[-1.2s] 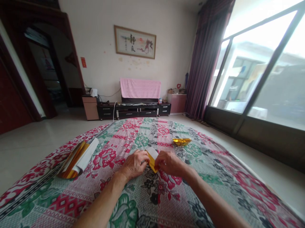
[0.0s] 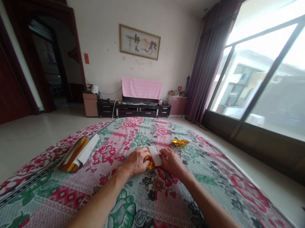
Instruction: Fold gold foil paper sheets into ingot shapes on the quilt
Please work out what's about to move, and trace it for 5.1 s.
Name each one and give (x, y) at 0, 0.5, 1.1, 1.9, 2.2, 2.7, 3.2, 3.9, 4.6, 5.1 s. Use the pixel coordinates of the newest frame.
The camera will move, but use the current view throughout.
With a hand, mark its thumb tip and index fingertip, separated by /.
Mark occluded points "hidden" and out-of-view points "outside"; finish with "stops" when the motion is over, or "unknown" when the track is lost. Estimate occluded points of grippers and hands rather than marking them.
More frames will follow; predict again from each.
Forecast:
left hand: (148, 161)/(152, 159) (146, 159)/(152, 160) (146, 159)/(151, 159) (148, 167)/(151, 153) (147, 169)/(150, 154) (145, 166)/(149, 160) (143, 164)/(149, 160) (145, 163)/(148, 161) (147, 163)/(149, 161) (140, 164)/(146, 165)
right hand: (165, 157)/(160, 154) (156, 161)/(150, 157) (157, 162)/(152, 158) (165, 159)/(158, 157) (165, 158)/(158, 155) (164, 158)/(157, 152) (158, 161)/(151, 160) (157, 164)/(150, 161) (155, 167)/(148, 168) (155, 170)/(147, 168)

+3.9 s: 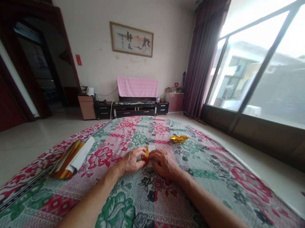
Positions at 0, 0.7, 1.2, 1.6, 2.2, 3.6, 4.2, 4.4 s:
left hand: (144, 162)/(147, 160) (146, 163)/(148, 161) (139, 165)/(145, 165) (137, 163)/(145, 163) (137, 162)/(144, 163) (145, 159)/(145, 163) stops
right hand: (156, 163)/(149, 160) (154, 166)/(147, 167) (154, 169)/(146, 168) (148, 168)/(144, 168) (148, 165)/(146, 167) (158, 167)/(151, 170) stops

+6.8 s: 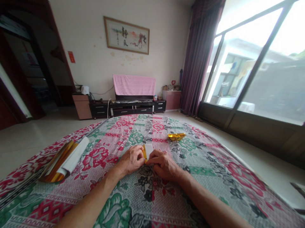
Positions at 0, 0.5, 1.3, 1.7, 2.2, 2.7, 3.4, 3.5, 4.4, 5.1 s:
left hand: (142, 158)/(142, 161) (142, 158)/(142, 160) (143, 157)/(144, 156) (142, 158)/(144, 155) (141, 156)/(144, 154) (138, 157)/(144, 154) (139, 157)/(145, 151) (139, 157)/(145, 150) (137, 157)/(145, 152) (138, 152)/(141, 149)
right hand: (156, 166)/(145, 166) (156, 166)/(145, 167) (155, 167)/(145, 170) (155, 168)/(144, 169) (151, 162)/(144, 164) (150, 165)/(142, 166) (149, 165)/(140, 163) (150, 165)/(139, 163) (153, 166)/(144, 170) (150, 164)/(146, 167)

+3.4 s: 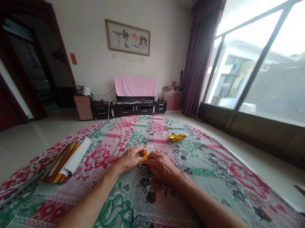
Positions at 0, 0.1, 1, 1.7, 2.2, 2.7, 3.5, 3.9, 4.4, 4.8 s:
gold foil sheet with white backing: (147, 153) (147, 152) (147, 154) (147, 154) (150, 162) (148, 161) (148, 158) stops
left hand: (140, 158)/(146, 153) (140, 158)/(146, 152) (139, 158)/(146, 153) (139, 154)/(142, 150) (144, 158)/(149, 156) (139, 158)/(146, 159) (143, 159)/(146, 162) (142, 159)/(145, 161) stops
right hand: (151, 166)/(141, 164) (152, 166)/(141, 164) (155, 168)/(145, 172) (152, 165)/(148, 168) (159, 156)/(152, 146) (156, 159)/(152, 158) (153, 169)/(147, 167) (154, 169)/(146, 169) (148, 167)/(145, 166) (150, 164)/(150, 167)

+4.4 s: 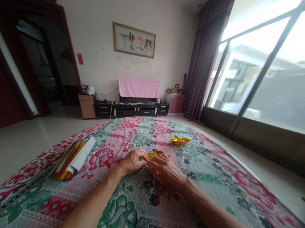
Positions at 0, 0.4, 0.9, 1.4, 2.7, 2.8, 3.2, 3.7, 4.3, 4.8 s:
right hand: (152, 169)/(148, 168) (154, 166)/(153, 169) (155, 163)/(155, 167) (155, 163)/(154, 166) (153, 163)/(152, 164) (153, 163)/(151, 165) (155, 166)/(151, 167) stops

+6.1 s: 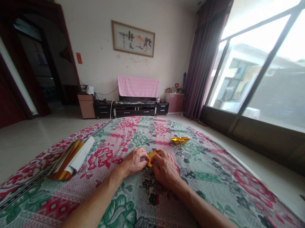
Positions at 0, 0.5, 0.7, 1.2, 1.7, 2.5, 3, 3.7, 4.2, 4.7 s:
left hand: (146, 161)/(149, 162) (146, 161)/(149, 162) (146, 162)/(149, 163) (141, 157)/(146, 160) (141, 157)/(144, 161) (142, 155)/(144, 157) (141, 154)/(146, 155) (145, 164)/(150, 161) (149, 158)/(151, 160) (147, 157)/(149, 161)
right hand: (155, 164)/(152, 162) (158, 164)/(152, 163) (167, 155)/(161, 153) (162, 153)/(158, 154) (162, 159)/(156, 158) (165, 169)/(154, 165) (160, 166)/(152, 164) (158, 162)/(152, 160) (156, 163)/(154, 162) (157, 162)/(154, 164)

